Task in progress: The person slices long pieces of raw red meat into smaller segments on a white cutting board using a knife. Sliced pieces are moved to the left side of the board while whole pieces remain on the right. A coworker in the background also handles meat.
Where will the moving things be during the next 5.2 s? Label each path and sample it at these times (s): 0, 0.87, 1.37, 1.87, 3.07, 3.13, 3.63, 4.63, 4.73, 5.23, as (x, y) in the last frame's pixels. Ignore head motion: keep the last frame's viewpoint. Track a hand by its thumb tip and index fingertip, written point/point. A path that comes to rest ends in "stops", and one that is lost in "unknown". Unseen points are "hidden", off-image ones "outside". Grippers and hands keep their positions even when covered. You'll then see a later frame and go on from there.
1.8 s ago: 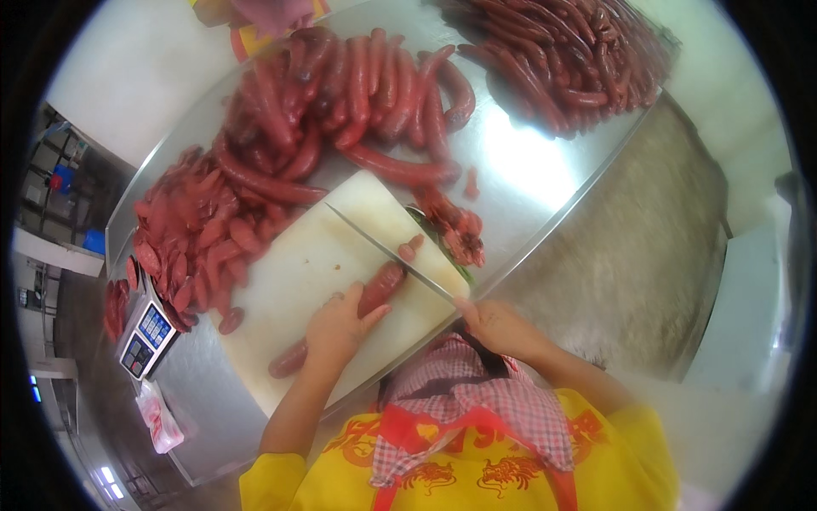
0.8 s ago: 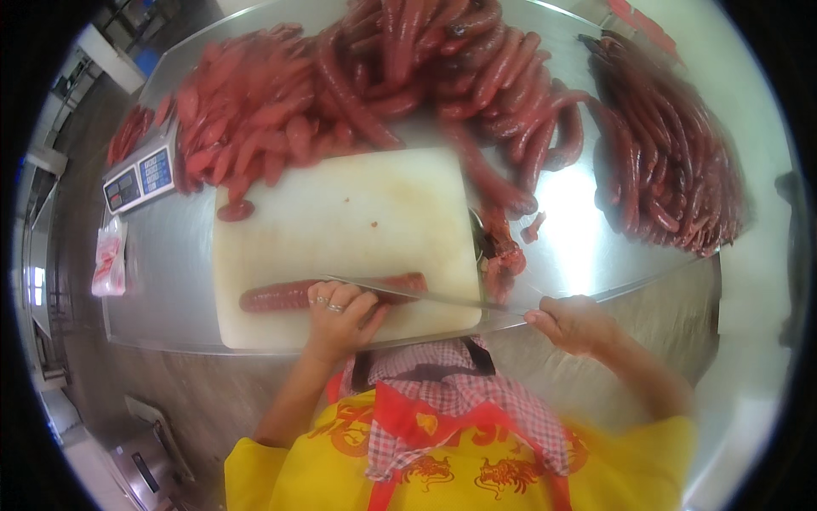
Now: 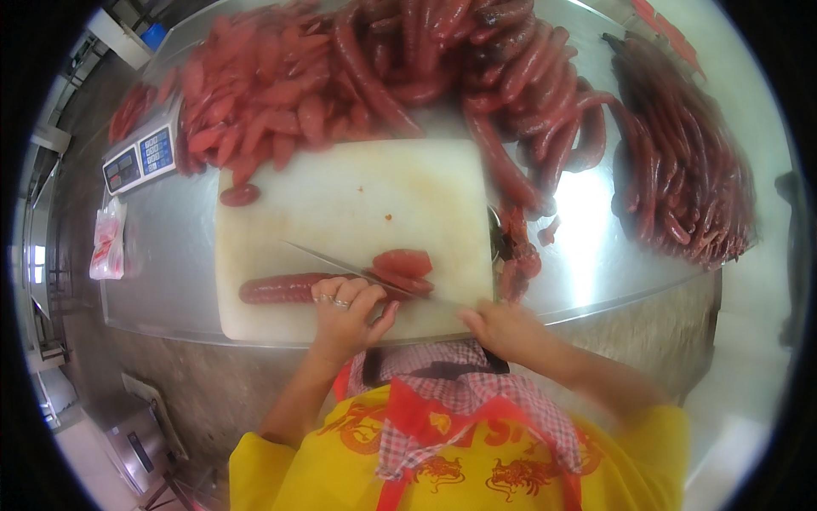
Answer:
large kitchen knife: (389, 286) (375, 284) (332, 272) (329, 276) (311, 284) (308, 284) (317, 289) (363, 319) (360, 321) (337, 318)
red sausage: (334, 286) (331, 285) (324, 284) (325, 285) (325, 283) (324, 283) (325, 276) stops
left hand: (389, 306)/(381, 296) (365, 306)/(351, 294) (358, 306)/(344, 296) (349, 307)/(335, 297) (318, 308)/(305, 300) (315, 308)/(302, 301) (309, 306)/(298, 298) (286, 307)/(274, 297) (286, 308)/(274, 298) (278, 308)/(265, 296)
right hand: (460, 314)/(484, 320) (452, 325)/(476, 327) (399, 308)/(430, 310) (392, 310)/(423, 312) (367, 311)/(395, 315) (369, 317)/(395, 318) (386, 327)/(402, 319) (432, 356)/(451, 352) (423, 357)/(438, 350) (416, 361)/(440, 356)

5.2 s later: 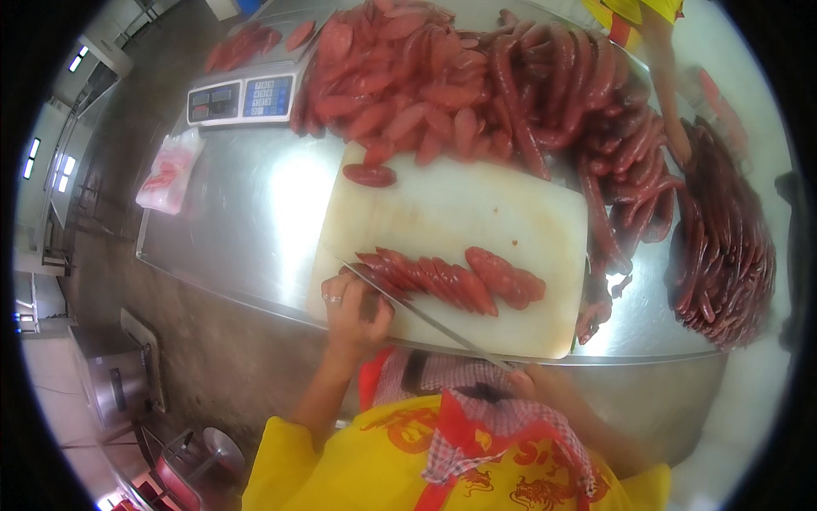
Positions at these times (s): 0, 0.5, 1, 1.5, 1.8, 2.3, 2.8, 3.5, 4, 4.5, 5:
large kitchen knife: (434, 322) (406, 302) (449, 325) (446, 332) (429, 323) (413, 303) (541, 318) (502, 134) (571, 213) (585, 243) (628, 252)
red sausage: (437, 278) (437, 280) (436, 277) (440, 279) (438, 278) (443, 277) (483, 273) (443, 17) (432, 14) hidden hidden
long curved red sausage: (516, 111) (516, 111) (516, 111) (516, 111) (516, 111) (516, 111) (516, 111) (516, 111) (516, 111) (513, 101) (621, 167)
left hand: (379, 298)/(374, 283) (373, 300)/(368, 290) (356, 292)/(349, 283) (355, 292)/(352, 281) (354, 292)/(352, 281) (351, 284)/(344, 275) (472, 246)/(444, 218) (457, 49)/(406, 7) (464, 24)/outside (514, 92)/(482, 75) (564, 181)/(534, 126)
right hand: (507, 375)/(519, 375) (452, 332)/(470, 347) (517, 354)/(527, 368) (523, 378)/(538, 383) (496, 366)/(515, 374) (472, 331)/(493, 355) (576, 347)/(563, 388) (524, 141)/(510, 196) (588, 272)/(567, 305) (598, 304)/(571, 332) (631, 333)/(600, 346)

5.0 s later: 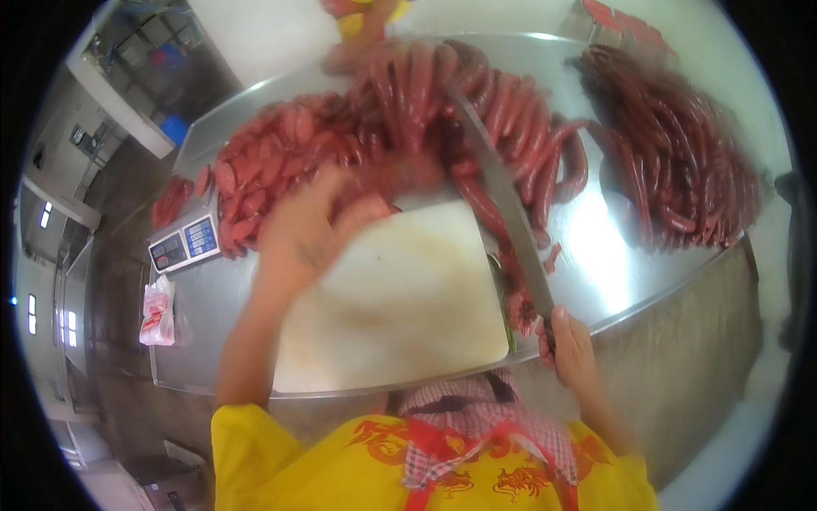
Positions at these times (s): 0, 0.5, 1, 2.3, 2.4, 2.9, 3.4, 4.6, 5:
large kitchen knife: (517, 230) (431, 310) (461, 318) (464, 312) (447, 316) (438, 310) (466, 330) (439, 337) (382, 321)
long curved red sausage: (364, 192) (385, 324) (410, 324) (374, 336) (373, 336) (368, 330) (369, 332) (364, 333) (362, 333)
left hand: (375, 218)/(347, 185) (411, 328)/(393, 301) (432, 326)/(406, 319) (415, 342)/(413, 328) (418, 342)/(414, 334) (414, 336)/(408, 329) (417, 339)/(409, 331) (400, 345)/(388, 336) (395, 345)/(383, 337)
right hand: (557, 307)/(537, 332) (475, 349)/(497, 348) (494, 383)/(505, 391) (520, 340)/(529, 347) (514, 333)/(531, 336) (489, 309)/(515, 317) (538, 331)/(560, 329) (505, 345)/(527, 345) (436, 332)/(461, 329)

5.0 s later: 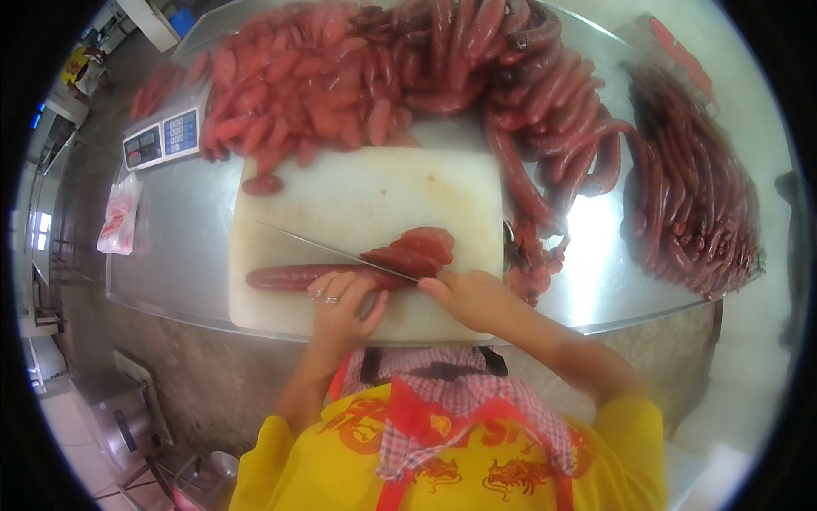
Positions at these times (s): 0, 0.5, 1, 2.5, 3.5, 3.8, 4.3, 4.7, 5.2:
large kitchen knife: (370, 264) (369, 275) (394, 293) (325, 280) (308, 290) (357, 317) (316, 294) (313, 297) (482, 269)
long curved red sausage: (347, 276) (349, 273) (348, 273) (343, 265) (338, 270) (338, 263) (334, 262) (340, 265) (360, 257)
left hand: (379, 296)/(370, 285) (369, 296)/(360, 284) (355, 298)/(346, 287) (318, 298)/(307, 287) (301, 304)/(291, 294) (288, 299)/(278, 287) (280, 296)/(270, 285) (282, 298)/(272, 289) (285, 238)/(285, 224)
right hand: (430, 292)/(453, 293) (432, 298)/(461, 306) (455, 319)/(483, 328) (384, 314)/(415, 316) (363, 322)/(390, 322) (426, 361)/(449, 359) (376, 337)/(399, 332) (353, 325)/(388, 336) (516, 299)/(509, 348)

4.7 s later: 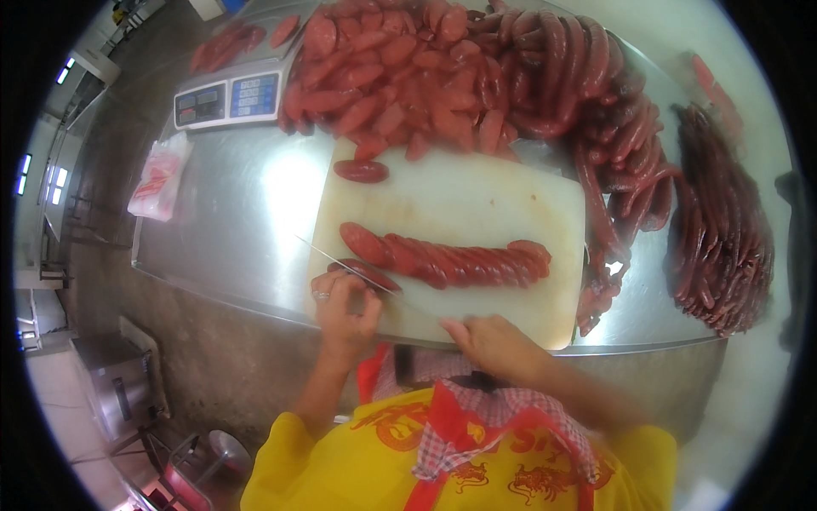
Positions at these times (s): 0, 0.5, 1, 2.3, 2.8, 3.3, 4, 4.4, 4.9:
large kitchen knife: (398, 295) (560, 285) (535, 317) (659, 269) (672, 311) (599, 272) (522, 294) (539, 285) (570, 314)
long curved red sausage: (437, 266) (455, 261) (492, 252) hidden hidden hidden hidden hidden hidden
thick red sausage: (596, 212) (596, 212) (596, 212) (596, 212) (637, 184) (517, 279) (478, 281) (482, 290) (485, 276)
left hand: (366, 293)/(359, 283) (383, 231)/(380, 216) (507, 267)/(464, 223) (547, 146)/(560, 140) (617, 188)/(632, 171) (529, 296)/(510, 259) (512, 297)/(494, 262) (516, 307)/(499, 274) (525, 287)/(488, 270)
right hand: (445, 328)/(468, 340) (586, 315)/(572, 359) (565, 320)/(559, 365) (649, 330)/(606, 343) (653, 366)/(609, 372) (608, 354)/(586, 362) (538, 363)/(542, 366) (546, 349)/(547, 356) (572, 383)/(555, 400)

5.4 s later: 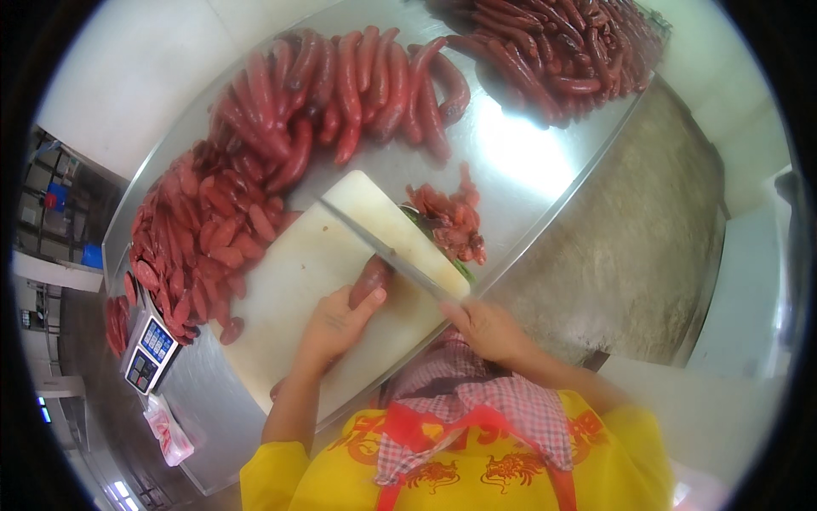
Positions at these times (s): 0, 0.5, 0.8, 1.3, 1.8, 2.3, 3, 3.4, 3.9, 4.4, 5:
large kitchen knife: (402, 266) (466, 264) (437, 234) (447, 314) (421, 324) (375, 326) (390, 333) (345, 344) (343, 349) (362, 349) (348, 355)
thick red sausage: (336, 326) (334, 327) (336, 340) (339, 357) (335, 359) (332, 362) (327, 360) (323, 364) (319, 365) stops
left hand: (379, 292)/(362, 311) (374, 300)/(342, 287) (387, 324)/(356, 308) (400, 347)/(382, 347) (399, 346)/(381, 347) (390, 349)/(375, 350) (372, 356)/(357, 355) (372, 359)/(355, 358) (361, 362)/(344, 363) (353, 366)/(334, 366) (345, 372)/(324, 372)
right hand: (448, 308)/(466, 322) (514, 283)/(522, 324) (500, 255)/(517, 282) (527, 290)/(549, 274) (498, 307)/(520, 294) (444, 315)/(470, 302) (470, 323)/(495, 309) (403, 334)/(435, 321) (397, 344)/(428, 330) (415, 348)/(447, 333) (406, 352)/(435, 343)

